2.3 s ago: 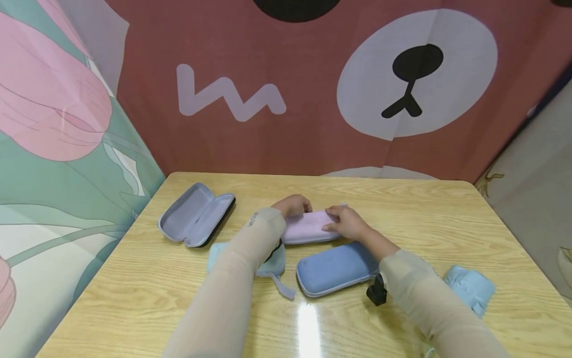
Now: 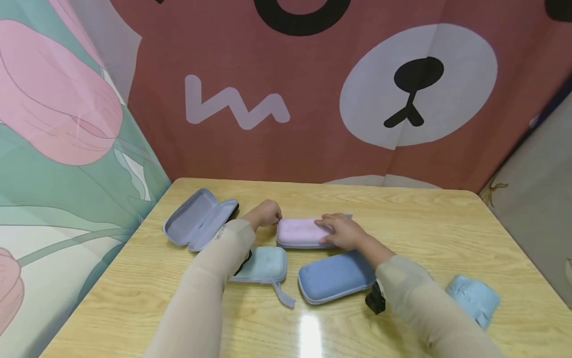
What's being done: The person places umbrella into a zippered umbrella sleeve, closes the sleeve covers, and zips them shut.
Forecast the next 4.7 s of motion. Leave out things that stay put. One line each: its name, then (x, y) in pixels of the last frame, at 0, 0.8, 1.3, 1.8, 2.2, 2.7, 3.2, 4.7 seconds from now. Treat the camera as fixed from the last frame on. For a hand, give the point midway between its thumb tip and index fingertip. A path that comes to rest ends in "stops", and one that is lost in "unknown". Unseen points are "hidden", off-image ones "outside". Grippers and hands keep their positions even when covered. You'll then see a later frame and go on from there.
pink zippered umbrella case: (308, 233) (311, 224) stops
right hand: (320, 232) (319, 223) (317, 221) (318, 222) (322, 228) (320, 235) (314, 235) (307, 234)

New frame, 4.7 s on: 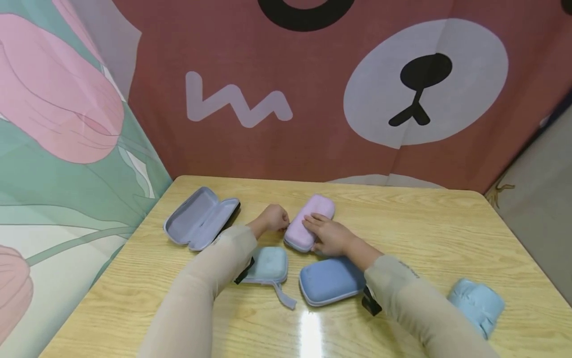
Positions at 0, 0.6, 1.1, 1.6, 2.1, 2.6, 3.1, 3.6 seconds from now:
pink zippered umbrella case: (310, 223) (309, 222) (311, 221) (310, 223) (314, 218) (320, 212) (323, 209) (326, 203)
left hand: (288, 226) (276, 232) (277, 235) (275, 226) (279, 224) (287, 219) (288, 217) (281, 210)
right hand: (309, 235) (305, 233) (304, 226) (314, 220) (319, 216) (323, 211) (332, 207) (338, 203)

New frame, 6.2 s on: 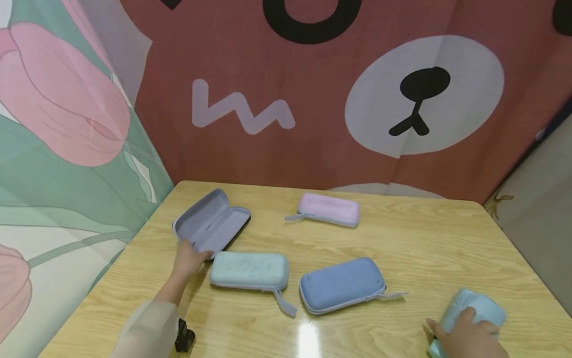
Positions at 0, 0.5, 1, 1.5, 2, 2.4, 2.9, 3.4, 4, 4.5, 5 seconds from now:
black umbrella case with gray lining: (212, 225) (220, 222) (240, 219) (254, 219) (262, 221) (266, 221) stops
folded light blue umbrella: (470, 320) (454, 305) (427, 276) (407, 260) (385, 249) (374, 245) (365, 238) (340, 229) (311, 227) (288, 227) (277, 229)
left hand: (201, 248) (204, 244) (221, 238) (233, 235) (242, 237) (245, 237) (245, 235) (245, 232) stops
right hand: (453, 322) (445, 309) (433, 280) (419, 267) (398, 253) (387, 249) (379, 238) (352, 230) (324, 225) (301, 223) (290, 225)

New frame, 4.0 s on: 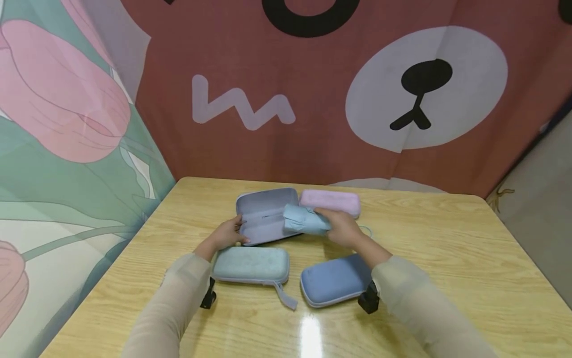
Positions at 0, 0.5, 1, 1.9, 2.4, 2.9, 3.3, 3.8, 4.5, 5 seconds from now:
folded light blue umbrella: (312, 222) (290, 223) (279, 225) (268, 229) (268, 227) (270, 228) (269, 228) (270, 228) (263, 227) (261, 228)
left hand: (248, 226) (248, 226) (249, 227) (250, 227) (249, 226) (250, 226) (249, 226) (242, 206) (239, 195) (240, 198)
right hand: (325, 220) (302, 218) (291, 220) (278, 224) (288, 223) (308, 224) (304, 219) (303, 215) (295, 219) (289, 217)

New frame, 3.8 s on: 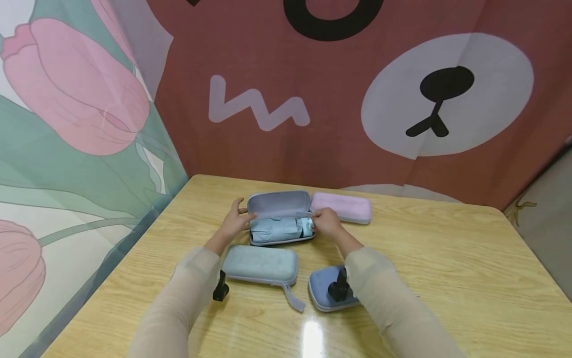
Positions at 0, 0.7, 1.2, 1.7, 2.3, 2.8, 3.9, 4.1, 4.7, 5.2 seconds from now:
black umbrella case with gray lining: (281, 219) (275, 219) (273, 219) (271, 218) (266, 220) (267, 222) (268, 224) (268, 224) (270, 226) (272, 229)
folded light blue umbrella: (280, 230) (273, 228) (271, 229) (268, 228) (263, 228) (263, 229) (269, 234) (269, 234) hidden hidden
left hand: (253, 206) (251, 195) (251, 198) (246, 199) (243, 201) (248, 214) (248, 222) (248, 222) (255, 222) (257, 223)
right hand: (314, 218) (304, 222) (299, 219) (295, 221) (289, 221) (290, 221) (299, 211) (299, 213) (299, 223) (295, 214)

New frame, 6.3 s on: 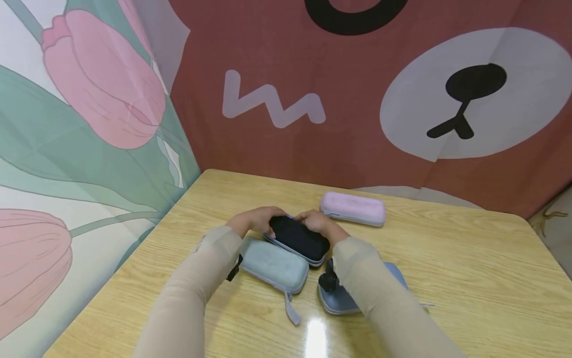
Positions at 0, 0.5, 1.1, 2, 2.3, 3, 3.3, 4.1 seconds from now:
black umbrella case with gray lining: (298, 240) (298, 241) (298, 241) (287, 229) (284, 226) stops
left hand: (283, 225) (284, 226) (283, 226) (270, 220) stops
right hand: (299, 222) (301, 223) (308, 225) (324, 225) (321, 227) (321, 234) stops

